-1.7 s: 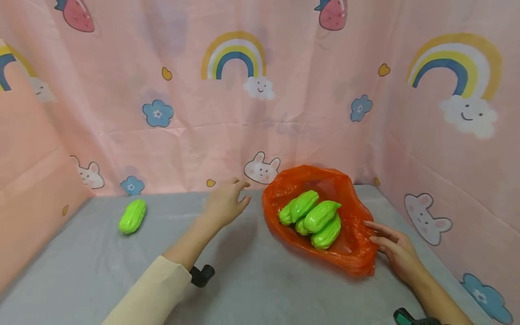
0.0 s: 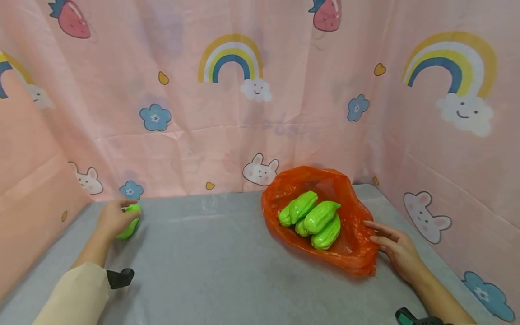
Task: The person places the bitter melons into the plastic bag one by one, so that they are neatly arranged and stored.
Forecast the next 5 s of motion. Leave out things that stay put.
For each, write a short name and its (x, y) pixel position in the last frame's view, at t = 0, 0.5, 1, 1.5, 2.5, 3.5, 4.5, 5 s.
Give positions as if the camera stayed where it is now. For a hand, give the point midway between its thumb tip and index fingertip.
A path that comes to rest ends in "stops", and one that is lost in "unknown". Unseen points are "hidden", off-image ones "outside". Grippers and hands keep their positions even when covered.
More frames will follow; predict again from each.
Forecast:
green bitter melon: (129, 222) (126, 222) (125, 221) (136, 218) (183, 197) (234, 190) (286, 192) (303, 195)
left hand: (149, 207) (139, 214) (137, 216) (145, 212) (190, 192) (241, 186) (293, 188) (310, 191)

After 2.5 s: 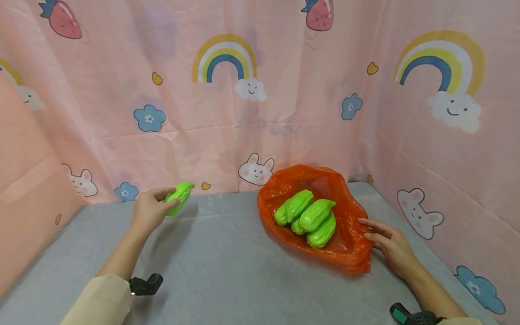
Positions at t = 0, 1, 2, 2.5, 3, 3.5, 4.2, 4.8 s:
green bitter melon: (178, 198) (229, 189) (281, 191) (299, 193) (304, 197) stops
left hand: (186, 193) (236, 186) (288, 187) (306, 190) (314, 191) (319, 193) (316, 193) (297, 196)

